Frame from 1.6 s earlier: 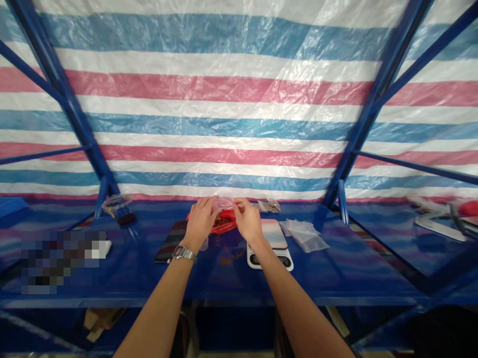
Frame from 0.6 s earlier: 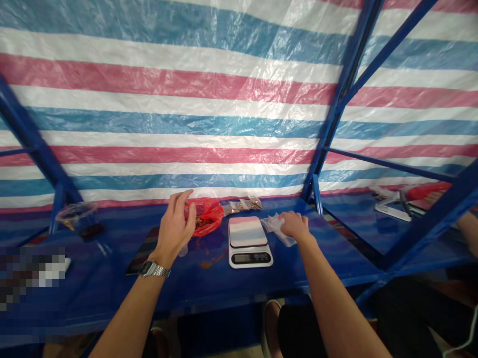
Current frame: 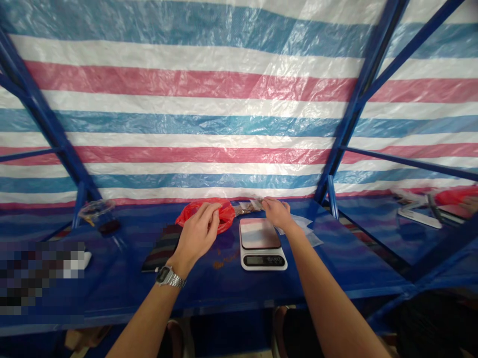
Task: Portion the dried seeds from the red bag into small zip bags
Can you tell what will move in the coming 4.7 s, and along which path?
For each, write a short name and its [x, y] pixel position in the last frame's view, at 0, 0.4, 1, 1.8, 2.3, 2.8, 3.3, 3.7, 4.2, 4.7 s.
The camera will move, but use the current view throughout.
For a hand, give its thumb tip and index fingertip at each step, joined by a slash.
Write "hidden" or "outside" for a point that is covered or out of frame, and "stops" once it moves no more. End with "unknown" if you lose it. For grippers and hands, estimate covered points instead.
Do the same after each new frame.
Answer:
small clear zip bag: [256, 205] [231, 215] [255, 230] [251, 227] [230, 206] [212, 207] [207, 208] [210, 208] [213, 208] [216, 208]
left hand: [218, 212]/[224, 207] [229, 204]/[231, 214] [262, 217]/[257, 227] [249, 217]/[247, 224] [218, 198]/[222, 205] [210, 219]/[206, 198] unknown
right hand: [263, 202]/[258, 202] [242, 226]/[232, 218] [255, 214]/[257, 227] [249, 218]/[255, 228] [240, 206]/[238, 213] [217, 209]/[217, 203] [214, 207]/[210, 207] [217, 206]/[213, 204] [222, 209]/[217, 207] [228, 207]/[226, 205]

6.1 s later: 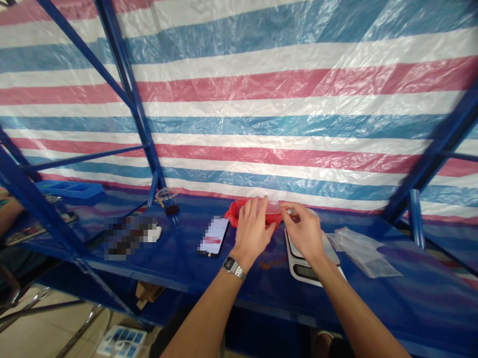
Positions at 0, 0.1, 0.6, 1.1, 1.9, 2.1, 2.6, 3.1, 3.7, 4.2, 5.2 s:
small clear zip bag: [273, 210] [275, 210] [295, 214] [298, 213] [340, 233] hidden hidden hidden hidden hidden hidden
small clear zip bag: hidden hidden hidden hidden hidden [304, 211] [294, 211] [299, 222] [300, 222] [289, 210] [256, 206]
left hand: [271, 220]/[267, 196] [269, 217]/[268, 196] [293, 221]/[291, 208] [305, 222]/[304, 209] [283, 209]/[280, 198] [282, 211]/[282, 204] [284, 211]/[289, 210] [305, 213]/[301, 224] [308, 218]/[304, 227] [283, 202]/[284, 211] [254, 214]/[255, 202]
right hand: [283, 209]/[279, 206] [283, 209]/[279, 207] [307, 211]/[301, 209] [307, 218]/[303, 215] [352, 226]/[341, 218] [318, 212]/[313, 209] [306, 205]/[301, 208] [303, 222]/[300, 213] [303, 224]/[302, 215] [306, 208]/[300, 208] [264, 208]/[258, 199]

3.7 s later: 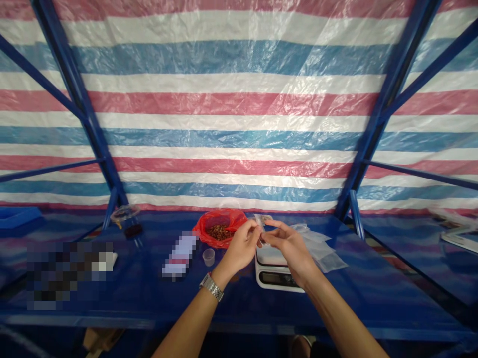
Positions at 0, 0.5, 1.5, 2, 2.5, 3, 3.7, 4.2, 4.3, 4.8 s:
small clear zip bag: [259, 231] [250, 220] [223, 218] [221, 217] [228, 214] [307, 217] [304, 239] hidden hidden hidden
left hand: [265, 226]/[264, 235] [244, 213]/[245, 222] [222, 227]/[223, 214] [220, 224]/[221, 212] [218, 223]/[222, 207] [240, 221]/[243, 208] [271, 253]/[280, 257] [267, 254]/[276, 258] [265, 253]/[275, 257] [256, 234]/[261, 234]
right hand: [262, 233]/[263, 223] [264, 217]/[261, 217] [230, 219]/[224, 211] [227, 218]/[223, 213] [237, 218]/[235, 208] [322, 223]/[319, 213] [315, 241]/[306, 235] [264, 224]/[261, 224] [256, 224]/[254, 225] [266, 212]/[260, 211]

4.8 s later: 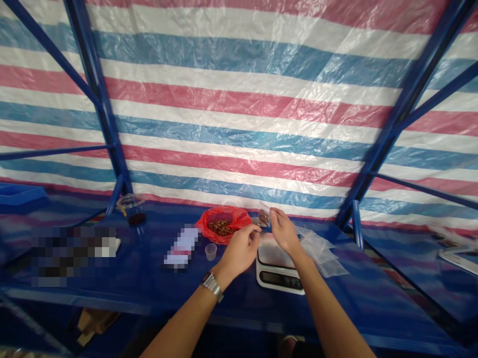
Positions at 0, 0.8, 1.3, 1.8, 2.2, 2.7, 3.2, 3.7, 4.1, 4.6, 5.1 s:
small clear zip bag: [264, 217] [266, 227] [275, 232] [250, 215] [234, 213] [228, 215] [230, 215] [230, 215] [231, 214] [287, 213] [310, 241]
left hand: [261, 233]/[265, 234] [274, 229]/[271, 239] [276, 229]/[264, 237] [239, 207]/[240, 213] [230, 230]/[226, 207] [226, 224]/[227, 213] [228, 224]/[230, 212] [226, 222]/[230, 211] [225, 219]/[231, 211] [241, 214]/[239, 198] [252, 225]/[257, 216]
right hand: [270, 213]/[264, 211] [271, 225]/[265, 223] [275, 223]/[273, 230] [258, 215]/[253, 216] [236, 214]/[238, 211] [231, 216]/[232, 212] [235, 213]/[235, 210] [235, 214]/[234, 209] [236, 213]/[234, 210] [301, 217]/[297, 211] [322, 236]/[321, 228]

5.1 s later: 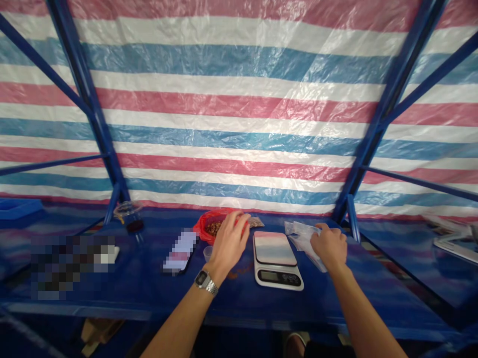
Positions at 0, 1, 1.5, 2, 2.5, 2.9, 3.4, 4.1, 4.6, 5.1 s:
small clear zip bag: [255, 222] [250, 221] [238, 224] [259, 240] [259, 240] [256, 232] [239, 218] [219, 219] stops
left hand: [247, 225]/[251, 217] [227, 231]/[237, 233] [243, 218]/[241, 224] [263, 230]/[261, 238] [263, 235]/[259, 245] [252, 225]/[254, 231] [225, 219]/[222, 211] [225, 226]/[226, 213] [223, 227]/[225, 211] [219, 222]/[224, 207]
right hand: [317, 232]/[317, 225] [253, 219]/[251, 223] [251, 233]/[243, 227] [263, 231]/[260, 235] [259, 238]/[257, 244] [263, 220]/[262, 226] [242, 217]/[247, 215] [227, 218]/[226, 213] stops

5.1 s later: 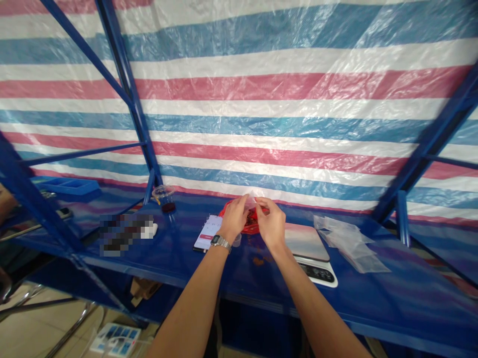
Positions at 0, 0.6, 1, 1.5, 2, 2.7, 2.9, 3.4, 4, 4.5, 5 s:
small clear zip bag: [251, 202] [280, 203] [319, 223] [333, 233] [341, 233] [328, 218] [262, 207] [252, 201] [251, 198] [249, 197] [255, 200]
left hand: [245, 209]/[251, 195] [268, 210]/[272, 198] [312, 230]/[310, 208] [272, 202]/[275, 194] [237, 198]/[238, 193] [220, 199]/[223, 194] [217, 203]/[215, 202] [225, 201]/[229, 195] [238, 205]/[238, 195] [245, 204]/[245, 197] [245, 204]/[252, 195]
right hand: [259, 204]/[255, 200] [293, 209]/[289, 199] [332, 223]/[317, 211] [341, 243]/[331, 232] [347, 243]/[346, 223] [323, 219]/[316, 211] [267, 209]/[261, 201] [255, 201]/[256, 203] [253, 196]/[251, 197] [248, 196]/[248, 196] [255, 198]/[253, 201]

